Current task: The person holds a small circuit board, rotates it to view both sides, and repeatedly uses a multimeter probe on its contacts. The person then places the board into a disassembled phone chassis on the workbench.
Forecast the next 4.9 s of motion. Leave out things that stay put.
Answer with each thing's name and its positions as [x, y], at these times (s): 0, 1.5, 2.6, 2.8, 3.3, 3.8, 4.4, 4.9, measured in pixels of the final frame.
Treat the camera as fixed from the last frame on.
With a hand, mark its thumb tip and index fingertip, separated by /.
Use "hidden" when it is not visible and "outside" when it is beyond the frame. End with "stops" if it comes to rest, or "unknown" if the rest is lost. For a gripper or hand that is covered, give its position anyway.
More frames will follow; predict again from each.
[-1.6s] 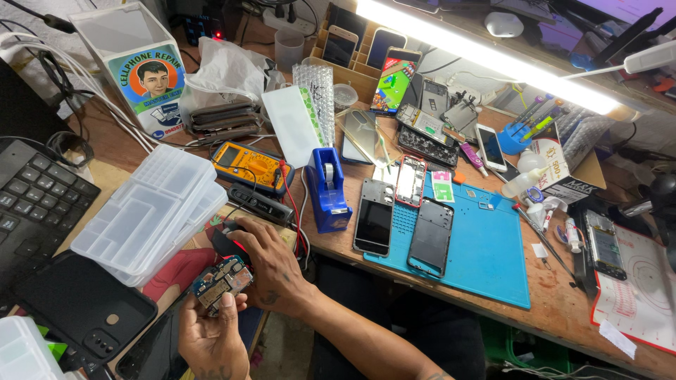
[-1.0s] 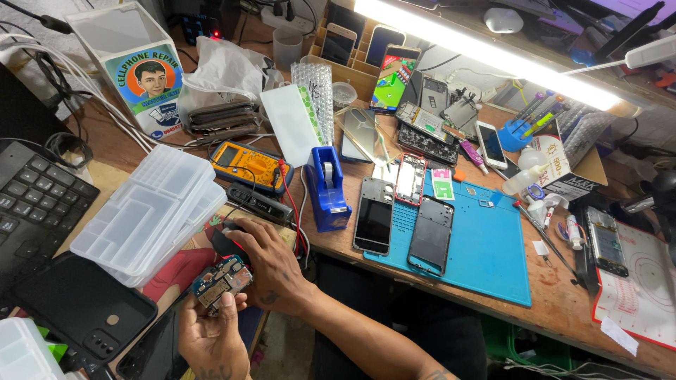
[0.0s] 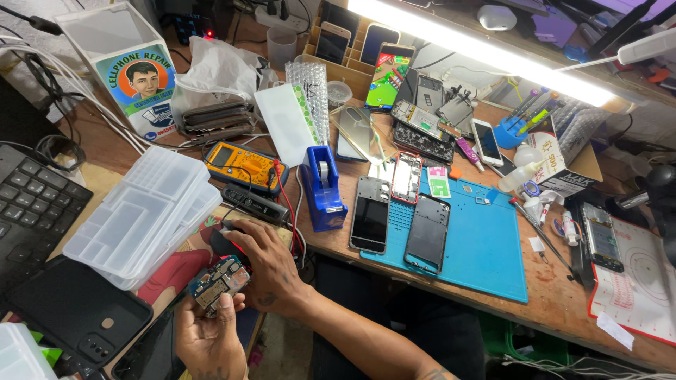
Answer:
small phone circuit board: [219, 283] [221, 284] [342, 261] [410, 250] [473, 236] [485, 230] [497, 225] [532, 203]
black and red computer mouse: [226, 242] [225, 242] [237, 259] stops
left hand: [227, 295]/[209, 283] [230, 295]/[214, 283] [340, 275]/[333, 253] [407, 262]/[402, 240] [468, 240]/[464, 235] [474, 229]/[478, 230] [488, 226]/[491, 226] [517, 209]/[517, 208]
right hand: [236, 284]/[228, 233] [238, 289]/[228, 231] [371, 279]/[376, 235] [427, 262]/[432, 224] [486, 250]/[496, 238] [497, 245]/[509, 237] [505, 244]/[512, 234] [546, 220]/[554, 212]

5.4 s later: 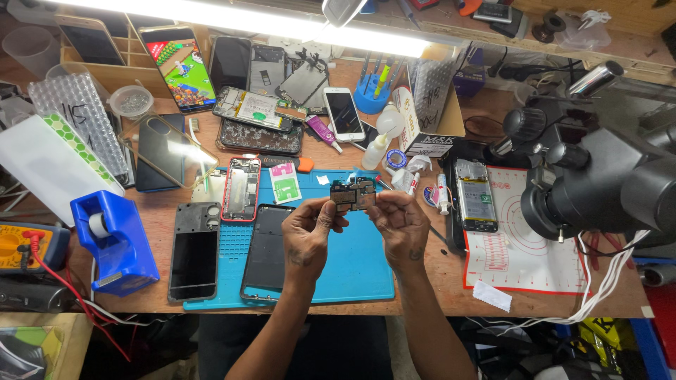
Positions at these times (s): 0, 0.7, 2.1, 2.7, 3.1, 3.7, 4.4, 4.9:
small phone circuit board: [353, 195] [353, 197] [354, 198] [350, 196] [368, 205] [365, 202] [359, 201] [359, 202]
left hand: [334, 206]/[341, 204] [335, 208]/[341, 205] [335, 208]/[341, 205] [339, 213]/[339, 205] [364, 222]/[366, 212] [347, 212]/[343, 205] [341, 209]/[342, 208] [338, 206]/[339, 199]
right hand: [373, 210]/[381, 196] [370, 213]/[375, 194] [371, 214]/[375, 196] [360, 214]/[365, 196] [367, 227]/[361, 201] [383, 209]/[358, 206] [374, 212]/[357, 208] [375, 210]/[357, 209]

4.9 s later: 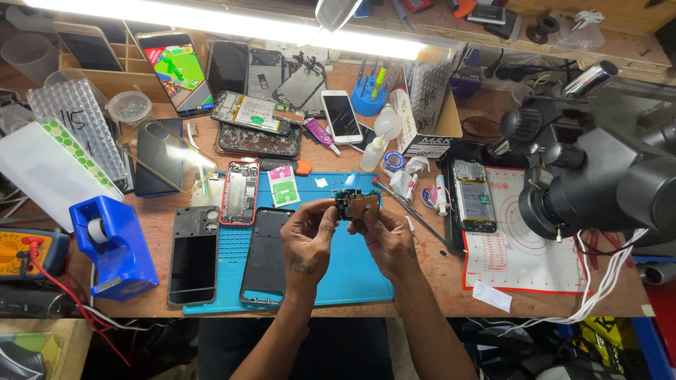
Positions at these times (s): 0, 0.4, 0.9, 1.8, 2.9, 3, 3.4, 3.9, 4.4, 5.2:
small phone circuit board: [357, 206] [357, 206] [355, 208] [355, 211] [350, 211] [350, 211] [347, 211] [344, 214] [335, 220] outside
left hand: [336, 210]/[337, 202] [337, 210]/[337, 204] [336, 210]/[336, 209] [335, 211]/[335, 209] [327, 214]/[330, 211] [327, 214]/[330, 212] [324, 215]/[328, 214] [321, 216]/[325, 214] [320, 234]/[318, 223] outside
right hand: [373, 214]/[355, 212] [373, 216]/[355, 214] [371, 218]/[353, 215] [369, 219]/[351, 218] [367, 219]/[351, 216] [367, 219]/[350, 217] [366, 218]/[349, 215] [364, 221]/[347, 218] [355, 224]/[337, 222] [31, 374]/[10, 334]

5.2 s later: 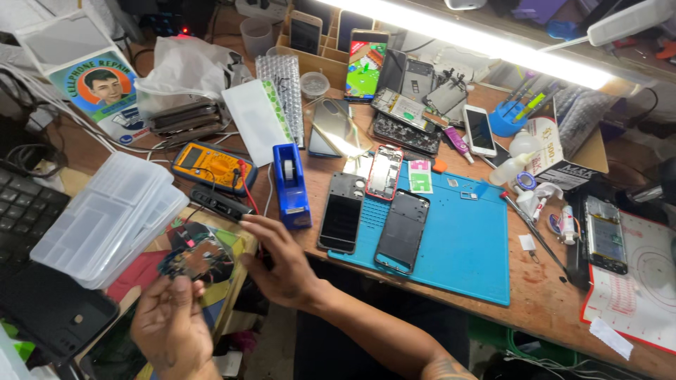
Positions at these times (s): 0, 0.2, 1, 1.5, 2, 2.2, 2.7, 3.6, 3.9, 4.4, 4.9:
small phone circuit board: [195, 261] [161, 277] [166, 283] [169, 282] [171, 283] [173, 282] [174, 281] [177, 279] stops
left hand: [181, 283]/[174, 278] [152, 298]/[148, 297] [155, 303]/[155, 304] [158, 302]/[161, 304] [158, 302]/[162, 303] [161, 301]/[161, 300] [162, 301]/[161, 299] [166, 299]/[165, 297] stops
right hand: [245, 259]/[245, 224] [191, 276]/[184, 231] [197, 283]/[173, 233] [196, 285]/[177, 237] [199, 286]/[170, 233] [200, 286]/[172, 235] [193, 286]/[165, 244] [191, 286]/[169, 251] stops

